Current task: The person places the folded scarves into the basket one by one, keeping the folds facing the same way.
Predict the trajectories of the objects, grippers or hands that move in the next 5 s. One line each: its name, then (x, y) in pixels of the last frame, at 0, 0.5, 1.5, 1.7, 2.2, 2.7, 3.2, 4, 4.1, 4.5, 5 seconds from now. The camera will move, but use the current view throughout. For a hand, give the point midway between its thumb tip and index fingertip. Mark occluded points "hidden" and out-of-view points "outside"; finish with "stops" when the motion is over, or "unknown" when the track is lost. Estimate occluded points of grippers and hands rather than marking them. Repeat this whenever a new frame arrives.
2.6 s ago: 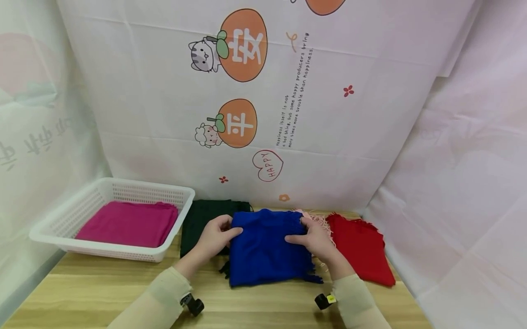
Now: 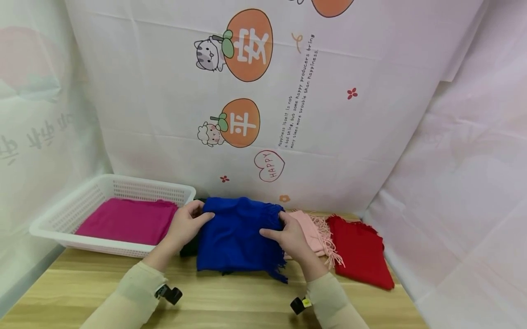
folded blue scarf: (240, 235) (230, 229) (213, 224) (206, 222) (187, 220) (175, 219) (165, 223) (152, 224) (150, 224) (144, 223) (139, 221)
left hand: (217, 213) (205, 207) (187, 197) (182, 194) (165, 188) (157, 187) (151, 190) (142, 192) (142, 192) (137, 193) (134, 193)
right hand: (268, 222) (261, 217) (245, 212) (238, 212) (221, 210) (214, 215) (204, 210) (194, 210) (194, 209) (188, 209) unknown

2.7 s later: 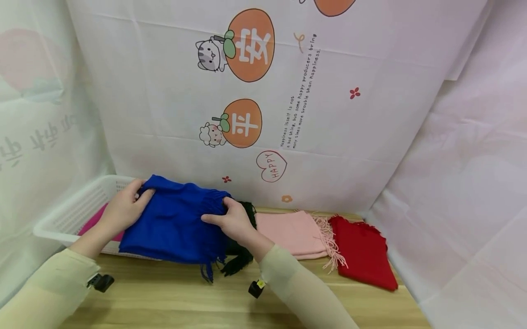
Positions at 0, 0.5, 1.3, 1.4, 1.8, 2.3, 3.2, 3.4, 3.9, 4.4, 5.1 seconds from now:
folded blue scarf: (177, 220) (168, 223) (154, 225) (153, 225) (147, 224) (142, 222) (137, 220) (133, 219) (130, 217) (127, 215) (131, 221)
left hand: (159, 188) (153, 190) (144, 193) (144, 193) (139, 194) (137, 194) (131, 190) (127, 192) (120, 191) (115, 188) (118, 198)
right hand: (216, 215) (206, 211) (196, 210) (196, 210) (190, 210) unknown

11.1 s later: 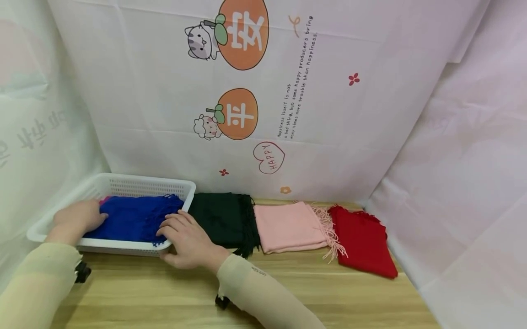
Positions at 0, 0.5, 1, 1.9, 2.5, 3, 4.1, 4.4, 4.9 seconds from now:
right hand: (164, 245) (165, 244) (165, 244) (173, 246) (180, 245) (189, 243) (198, 242) unknown

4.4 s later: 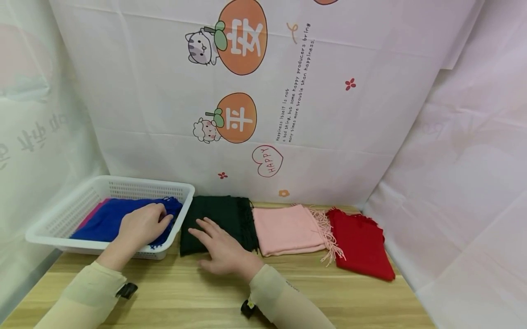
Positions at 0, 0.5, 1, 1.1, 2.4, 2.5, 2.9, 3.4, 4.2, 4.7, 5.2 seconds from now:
left hand: (173, 221) (174, 222) (175, 223) (175, 223) (180, 219) (181, 219) (185, 220) (189, 222) (197, 224) (207, 229) (217, 234)

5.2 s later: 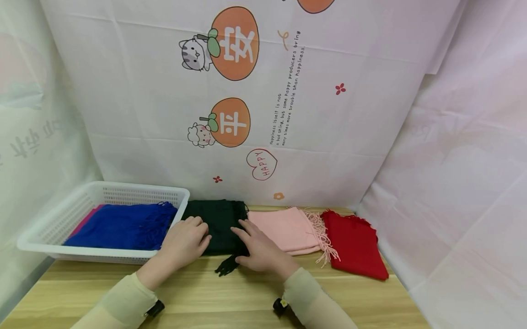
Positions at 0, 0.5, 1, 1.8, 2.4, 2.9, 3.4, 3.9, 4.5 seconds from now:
left hand: (212, 237) (221, 242) (232, 246) (244, 248) (252, 247) (256, 247) (260, 247) (263, 247) (269, 246)
right hand: (238, 242) (251, 239) (263, 233) (288, 224) (298, 220) (300, 220) (301, 220) (303, 222) (307, 224)

